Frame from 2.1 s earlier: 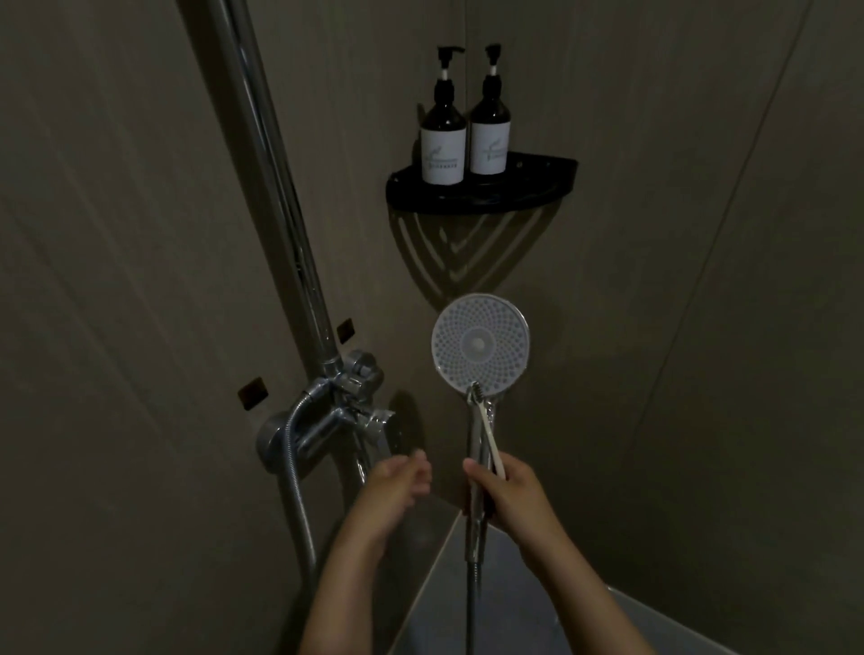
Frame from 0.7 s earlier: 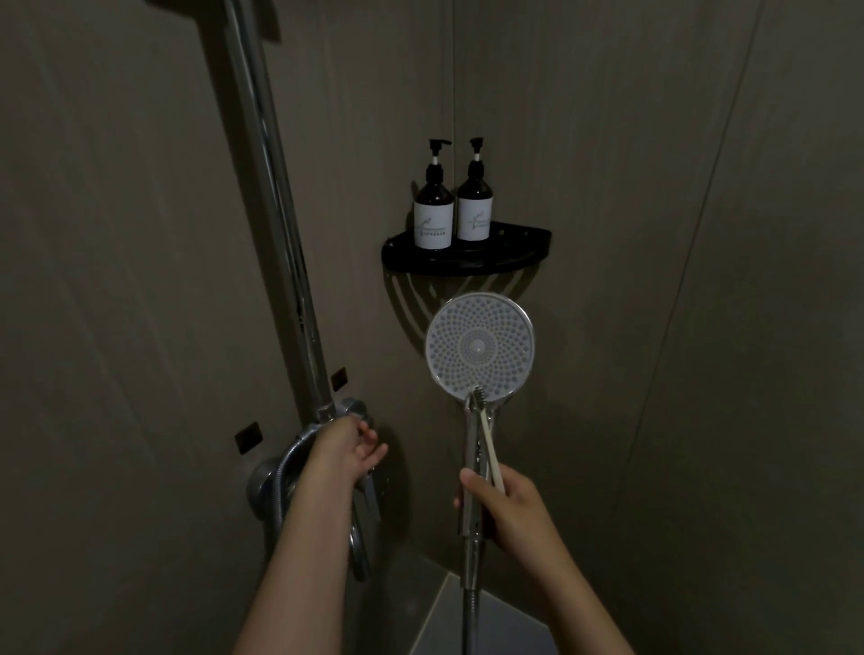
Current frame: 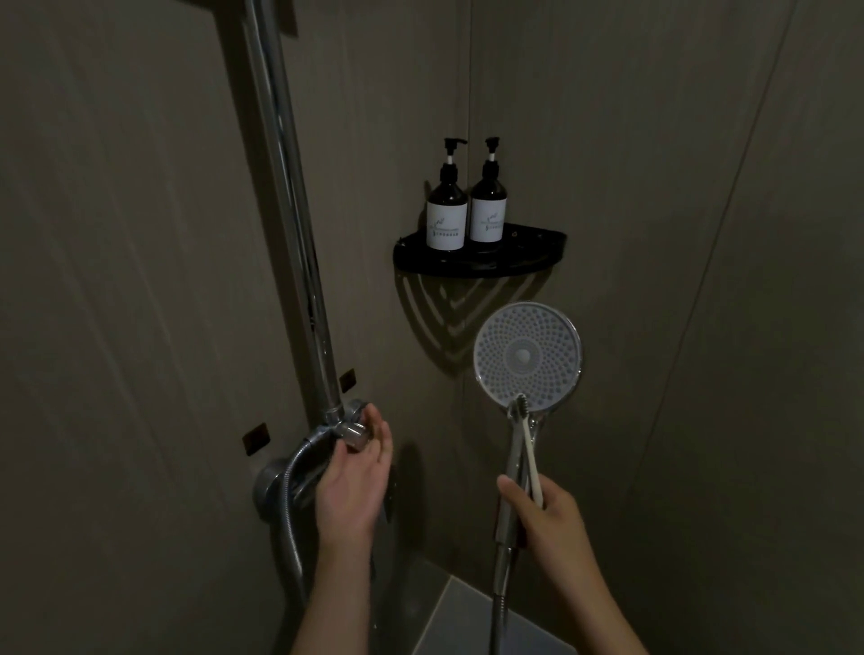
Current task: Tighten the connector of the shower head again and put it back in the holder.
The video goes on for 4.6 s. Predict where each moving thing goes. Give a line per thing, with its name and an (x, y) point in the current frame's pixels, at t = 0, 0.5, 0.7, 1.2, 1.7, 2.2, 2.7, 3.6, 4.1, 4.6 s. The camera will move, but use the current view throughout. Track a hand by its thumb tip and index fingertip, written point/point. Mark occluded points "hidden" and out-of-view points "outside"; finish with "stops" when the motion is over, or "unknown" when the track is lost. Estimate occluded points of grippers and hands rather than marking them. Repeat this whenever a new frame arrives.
chrome handheld shower head: (527, 373) (528, 374) (527, 376) (549, 390) (553, 414) (543, 420) (535, 413) (553, 416) (570, 425) (587, 427)
white toothbrush: (531, 458) (536, 456) (536, 462) (556, 476) (565, 496) (574, 492) (574, 487) (592, 495) (610, 503) (626, 509)
left hand: (357, 435)/(372, 410) (354, 438)/(369, 418) (359, 435)/(375, 422) (363, 426)/(367, 424) (361, 521)/(369, 515) (374, 530)/(371, 519) (385, 533)/(376, 518) (396, 530)/(382, 519) stops
right hand: (497, 477)/(503, 500) (502, 480)/(511, 502) (501, 482)/(512, 507) (520, 500)/(532, 527) (523, 519)/(532, 539) (527, 515)/(534, 528) (529, 506)/(536, 520) (542, 517)/(550, 535) (558, 523)/(565, 533) (574, 529)/(582, 541)

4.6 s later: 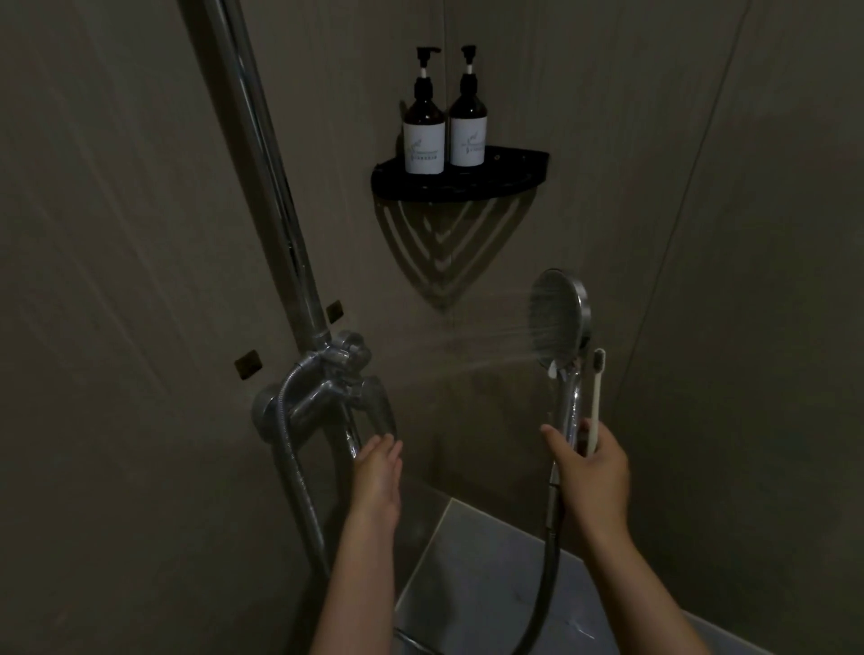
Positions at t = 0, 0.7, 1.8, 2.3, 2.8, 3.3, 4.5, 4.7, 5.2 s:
chrome handheld shower head: (562, 335) (577, 323) (573, 319) (598, 327) (676, 338) outside hidden hidden hidden
white toothbrush: (595, 405) (604, 405) (593, 400) (620, 408) (696, 423) outside hidden hidden hidden
left hand: (391, 445)/(378, 439) (390, 445)/(380, 439) (394, 443)/(387, 436) (439, 430)/(443, 424) (624, 489)/(632, 447) (789, 548)/(807, 502) unknown
right hand: (548, 426)/(555, 435) (545, 423)/(560, 429) (535, 420)/(553, 418) (562, 426)/(581, 428) (616, 435)/(640, 439) (825, 485)/(828, 481) unknown

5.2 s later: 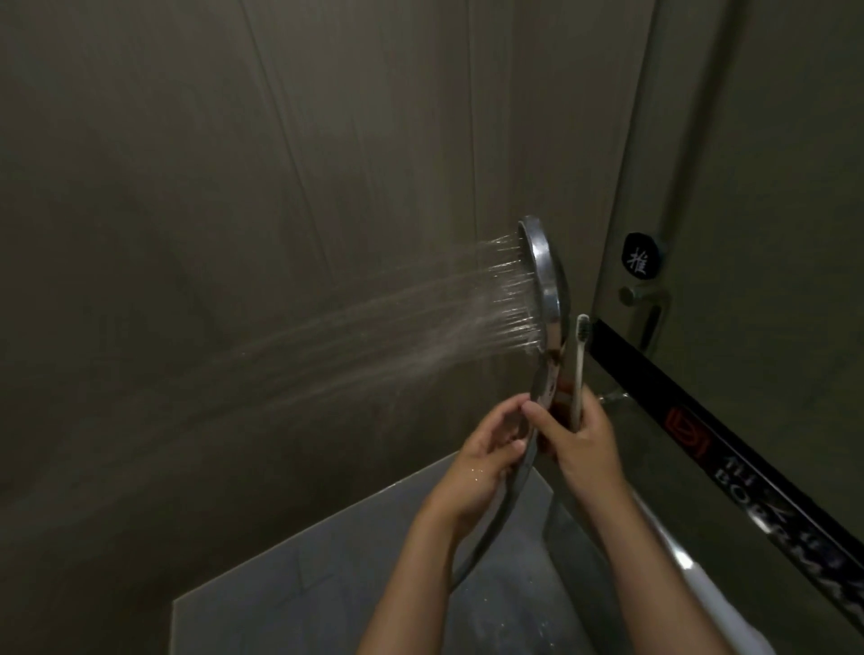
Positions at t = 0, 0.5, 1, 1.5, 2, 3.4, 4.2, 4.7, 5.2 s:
chrome handheld shower head: (543, 305) (506, 355) (511, 421) (516, 427) (472, 375) outside outside outside outside
white toothbrush: (578, 377) (536, 411) (529, 475) (536, 478) (506, 422) (49, 500) outside outside outside
left hand: (523, 448)/(531, 400) (496, 473)/(503, 439) (488, 539)/(499, 504) (495, 550)/(507, 514) (472, 495)/(478, 459) (48, 582)/(48, 543) outside outside outside
right hand: (524, 407)/(536, 392) (495, 435)/(511, 427) (493, 497)/(506, 489) (501, 509)/(512, 491) (469, 451)/(485, 438) (6, 558)/(27, 539) outside outside outside

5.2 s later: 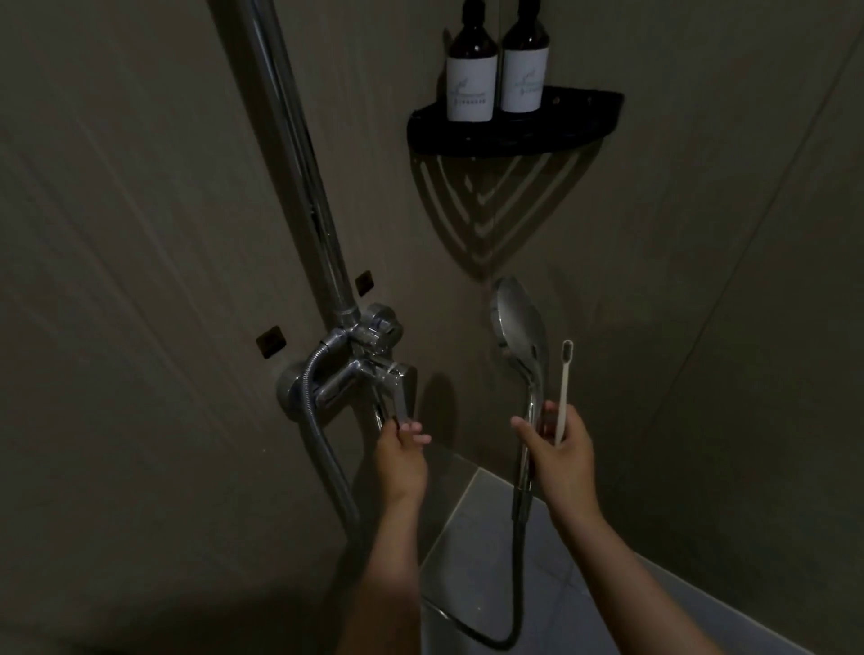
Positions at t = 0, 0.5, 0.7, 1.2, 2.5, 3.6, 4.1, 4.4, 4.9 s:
chrome handheld shower head: (520, 336) (501, 335) (497, 332) (508, 336) outside outside hidden hidden hidden
white toothbrush: (563, 396) (548, 392) (547, 389) (571, 388) outside outside hidden hidden hidden
left hand: (400, 425)/(416, 426) (401, 427)/(417, 431) (404, 428)/(416, 435) (532, 450)/(548, 434) (544, 100)/(565, 78) outside unknown
right hand: (516, 418)/(532, 411) (500, 418)/(515, 415) (500, 416)/(513, 412) (527, 422)/(536, 413) (542, 36)/(549, 29) outside unknown

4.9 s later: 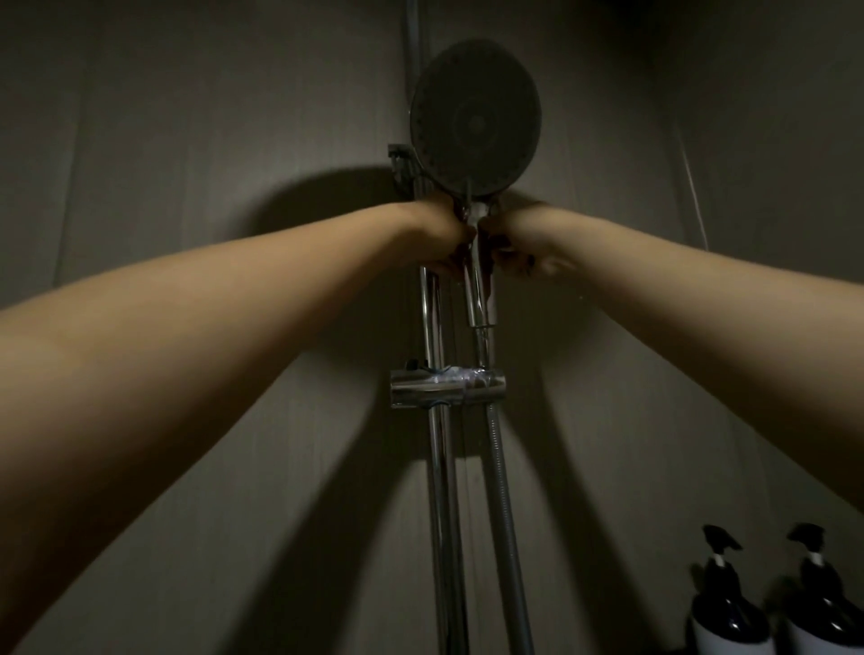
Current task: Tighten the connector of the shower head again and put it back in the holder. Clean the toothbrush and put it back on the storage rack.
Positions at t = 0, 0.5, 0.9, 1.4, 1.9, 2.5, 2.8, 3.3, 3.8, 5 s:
chrome handheld shower head: (475, 139) (489, 141) (481, 142) (490, 149) (492, 151) (495, 193) (497, 193) (499, 194) (499, 194) hidden
white toothbrush: hidden hidden hidden hidden hidden hidden hidden (588, 302) (824, 492) outside
left hand: (472, 226)/(482, 241) (480, 230)/(485, 243) (484, 233)/(487, 248) (483, 230)/(484, 240) (481, 228)/(488, 234) (497, 271)/(501, 280) (497, 277)/(496, 291) (565, 307)/(566, 331) (811, 471)/(836, 488) outside
right hand: (485, 224)/(485, 238) (496, 229)/(496, 238) (490, 231)/(492, 243) (495, 226)/(494, 241) (493, 229)/(493, 242) (493, 267)/(499, 280) (496, 270)/(496, 279) (587, 330)/(575, 344) (816, 488)/(820, 547) outside

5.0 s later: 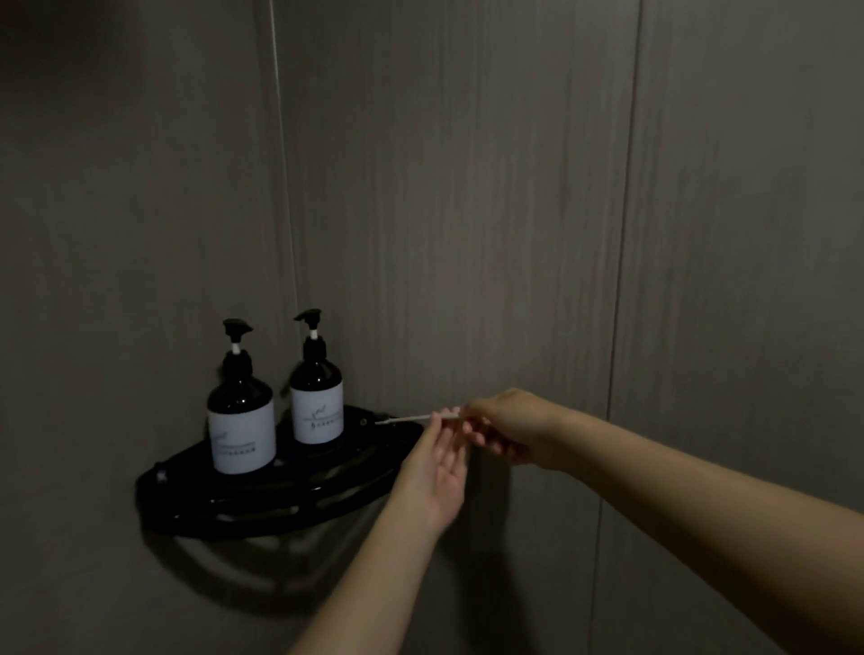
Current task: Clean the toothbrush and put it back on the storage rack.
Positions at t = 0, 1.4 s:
white toothbrush: (419, 419) (407, 436)
left hand: (447, 415)/(462, 414) (439, 438)/(450, 443)
right hand: (459, 413)/(468, 431) (444, 413)/(452, 450)

